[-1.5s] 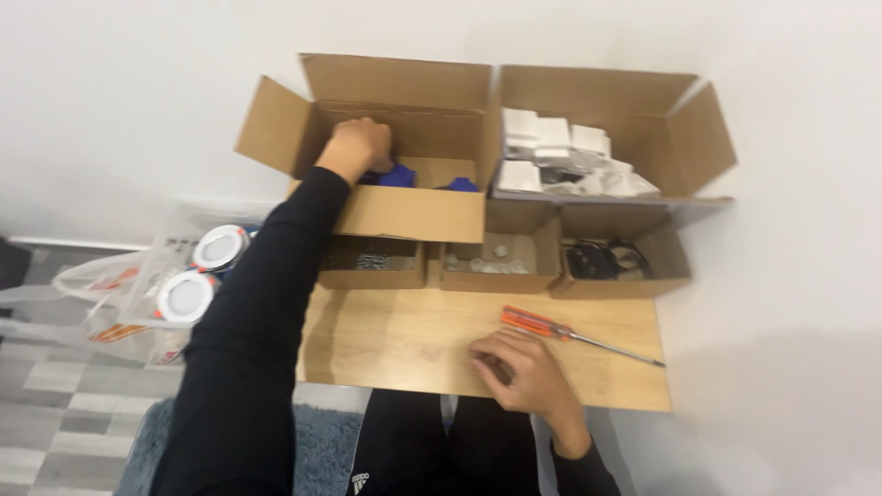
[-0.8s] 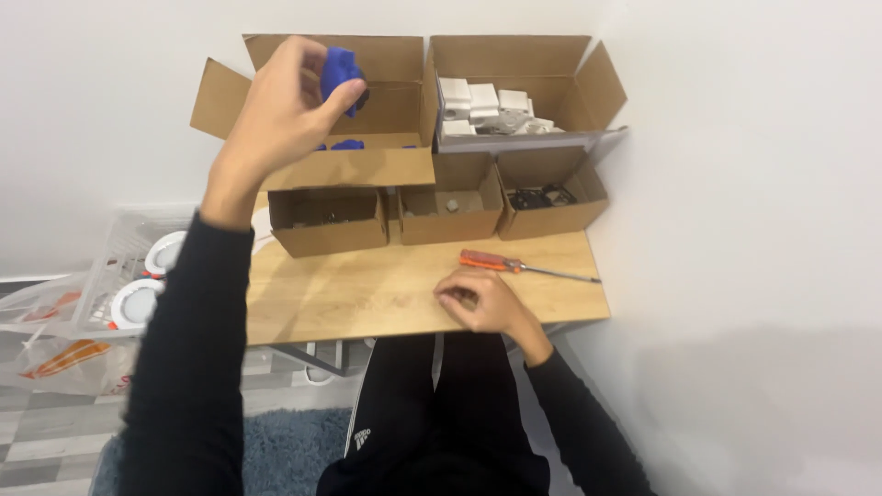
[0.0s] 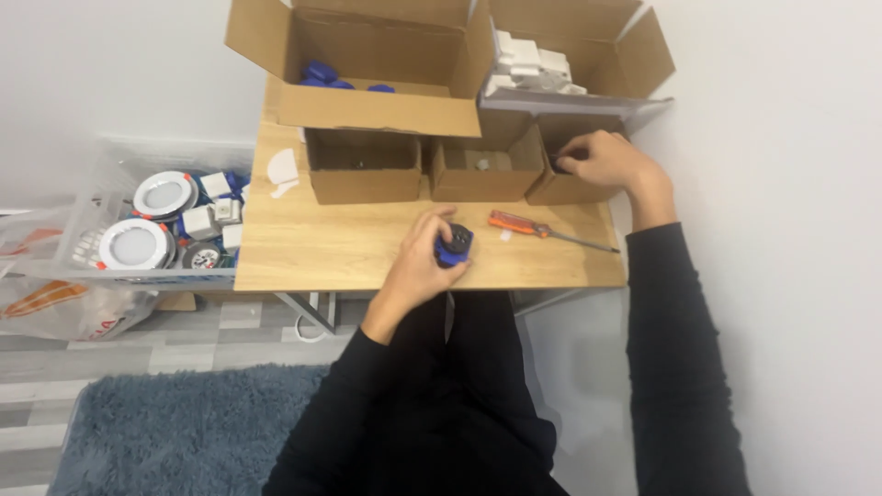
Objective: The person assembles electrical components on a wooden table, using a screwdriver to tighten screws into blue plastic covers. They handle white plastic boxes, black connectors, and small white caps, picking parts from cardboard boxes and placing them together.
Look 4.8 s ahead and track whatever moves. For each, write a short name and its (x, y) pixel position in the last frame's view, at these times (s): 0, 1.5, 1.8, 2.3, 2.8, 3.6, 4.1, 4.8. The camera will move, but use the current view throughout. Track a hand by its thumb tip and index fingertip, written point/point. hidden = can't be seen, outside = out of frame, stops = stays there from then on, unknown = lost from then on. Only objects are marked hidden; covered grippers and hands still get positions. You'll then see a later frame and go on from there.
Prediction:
blue socket cover with black connector: (453, 245) (463, 254) (465, 252) (464, 225) (464, 225) (467, 232) stops
black rubber gasket: hidden (578, 159) (622, 145) (506, 254) (473, 263) (468, 239) stops
left hand: (465, 264)/(445, 241) (487, 295)/(470, 233) (488, 292)/(470, 232) (468, 264)/(454, 233) (464, 266)/(471, 263) (456, 249)/(465, 243) stops
right hand: (560, 159)/(561, 154) (575, 171)/(577, 162) (596, 151)/(604, 143) (531, 261)/(522, 269) (479, 278)/(480, 284) (479, 246)/(478, 246) stops

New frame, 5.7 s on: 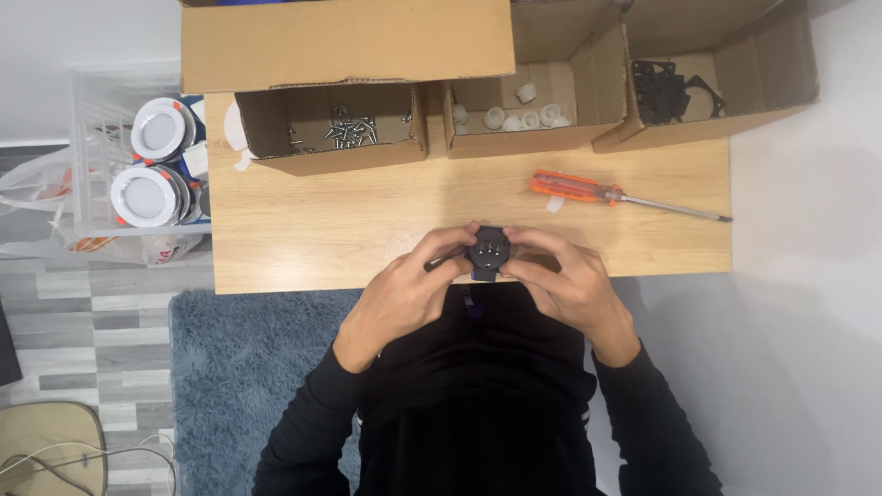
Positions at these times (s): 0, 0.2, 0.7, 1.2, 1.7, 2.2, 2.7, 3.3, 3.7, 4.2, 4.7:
blue socket cover with black connector: (488, 252) (488, 255) (486, 259) (481, 269) (474, 272) (470, 272) (450, 274) (397, 255) (476, 276) (497, 264) (495, 259)
black rubber gasket: (488, 251) (488, 253) (485, 256) (481, 266) (474, 268) (471, 268) (453, 269) (403, 250) hidden hidden hidden
white plastic housing box: hidden hidden hidden outside outside outside (765, 24) (496, 265) (508, 264) (495, 270) (491, 266)
left hand: (462, 265)/(469, 270) (466, 271)/(472, 274) (481, 294)/(485, 230) (483, 302)/(476, 237) (485, 301)/(473, 245) (482, 301)/(467, 243) (468, 300)/(432, 244) (389, 280)/(390, 222) (491, 311)/(462, 234) (504, 292)/(501, 247) (502, 285)/(505, 244)
right hand: (505, 262)/(504, 267) (508, 269)/(505, 272) (504, 275)/(500, 273) (600, 160)/(603, 183) outside outside (681, 47)/outside (476, 288)/(498, 248) (479, 284)/(500, 240) (483, 286)/(505, 229) (482, 283)/(503, 223)

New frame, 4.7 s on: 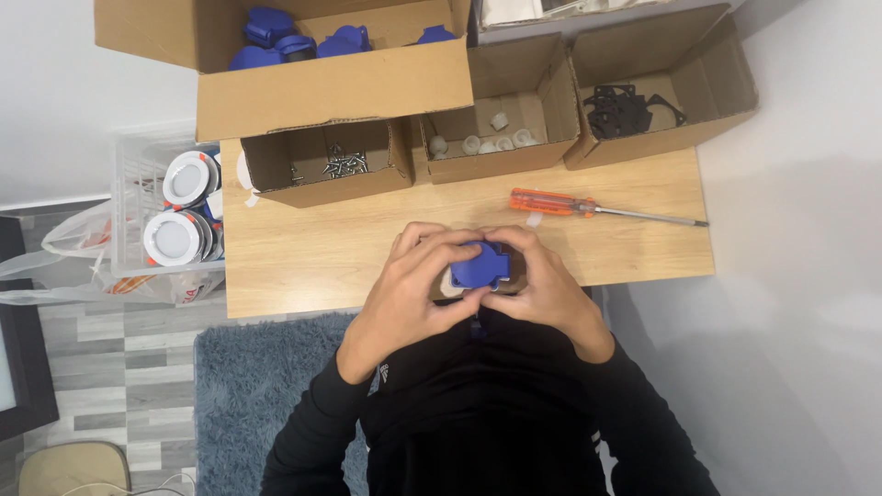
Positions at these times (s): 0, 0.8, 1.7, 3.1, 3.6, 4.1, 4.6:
white plastic housing box: (475, 273) (485, 266) (468, 289) (469, 293) (468, 294) (466, 287) (464, 281)
small white cap: hidden hidden hidden hidden (494, 119) (553, 217) (529, 266)
left hand: (487, 290)/(485, 250) (496, 282)/(498, 257) (495, 312)/(493, 260) (488, 301)/(495, 260) stops
right hand: (474, 293)/(488, 235) (473, 293)/(487, 224) (498, 119)/(507, 119) (526, 133)/(489, 140) (504, 137)/(495, 122) (537, 231)/(552, 205) (520, 276)/(523, 256)

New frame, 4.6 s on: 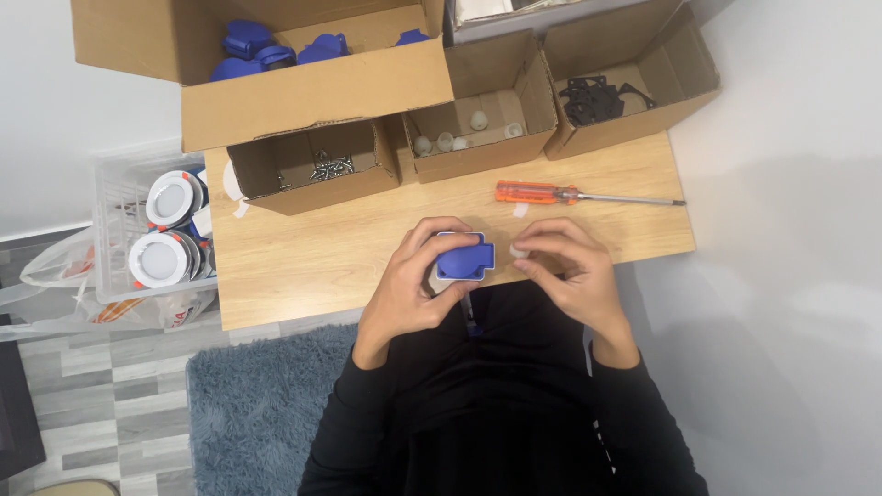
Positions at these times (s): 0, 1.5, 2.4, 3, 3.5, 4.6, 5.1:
blue socket cover with black connector: (464, 258) (462, 258) (455, 260) (448, 256) (454, 255) (450, 242) (450, 242)
white plastic housing box: (458, 267) (462, 263) (466, 248) (459, 248) (465, 241) (451, 250) (451, 250)
small white cap: (520, 249) (501, 255) (490, 240) (484, 238) (490, 233) hidden hidden
left hand: (478, 284)/(479, 240) (476, 283)/(473, 245) (475, 271)/(465, 246) (475, 273)/(456, 243) (475, 265)/(464, 244) unknown
right hand: (512, 261)/(513, 240) (497, 262)/(497, 253) (490, 233)/(504, 257) (484, 245)/(490, 247) (493, 227)/(495, 238) (525, 203)/(536, 168) (526, 199)/(540, 168)

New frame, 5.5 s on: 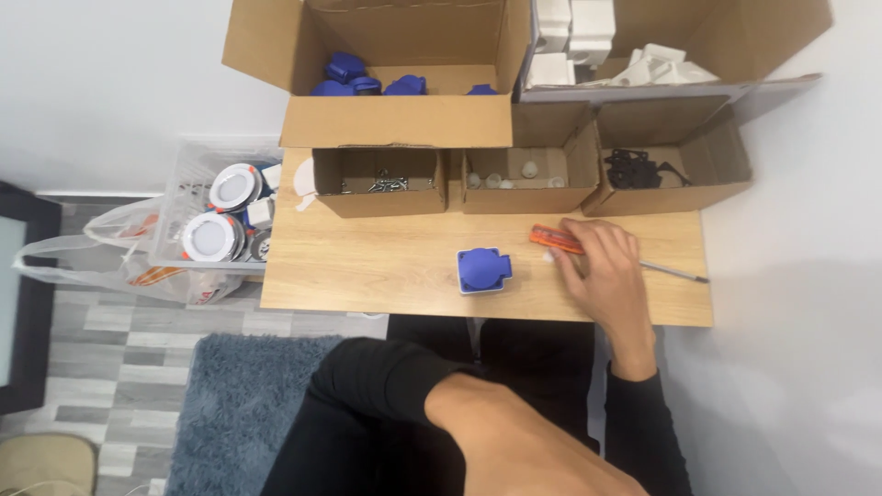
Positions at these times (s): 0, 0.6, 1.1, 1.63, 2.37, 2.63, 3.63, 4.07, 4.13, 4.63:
orange-handled screwdriver: (601, 252) (674, 268) (508, 192) (406, 164) (480, 130) (676, 88) (838, 86) (856, 57) (855, 56) (841, 52)
small metal screw: hidden hidden hidden hidden (355, 153) (439, 131) (510, 88) (506, 69) stops
right hand: (552, 251)/(563, 225) (681, 274)/(735, 249) (537, 191)/(517, 167) (407, 182)/(423, 173) (503, 117)/(501, 101) (776, 68)/(743, 45) outside outside outside outside

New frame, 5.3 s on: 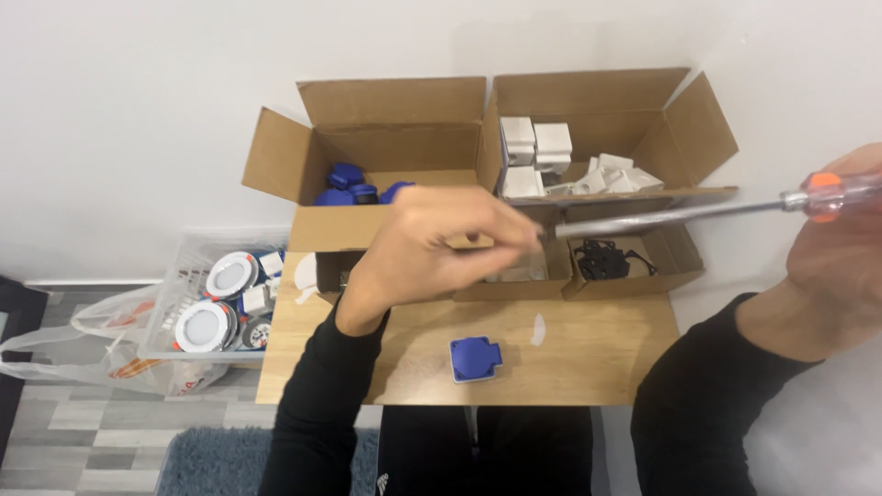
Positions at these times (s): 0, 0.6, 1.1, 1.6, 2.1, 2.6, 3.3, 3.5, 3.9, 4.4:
blue socket cover with black connector: (474, 358) (479, 354) (501, 338) stops
white plastic housing box: (473, 365) (478, 364) (500, 348) stops
orange-handled screwdriver: (797, 201) (588, 303) (558, 276) (544, 277) (559, 268) (561, 274) (567, 271) (566, 277) (563, 268) (566, 270)
small metal screw: (542, 234) (532, 346) (517, 307) (523, 288) (535, 295) (546, 282) stops
left hand: (531, 257)/(533, 255) (464, 382)/(504, 348) (517, 367)/(509, 320) (508, 377)/(518, 316) (509, 375)/(506, 321) (505, 362)/(517, 317) (509, 376)/(513, 318) (508, 373)/(519, 312) (510, 373)/(516, 318) (514, 372)/(524, 315)
right hand: (855, 176)/(840, 155) (615, 302)/(598, 264) (572, 281)/(567, 257) (589, 281)/(543, 237) (525, 291)/(564, 249) (582, 277)/(546, 249) (593, 286)/(537, 231) (586, 286)/(542, 246) (525, 307)/(545, 250) (604, 272)/(550, 229)

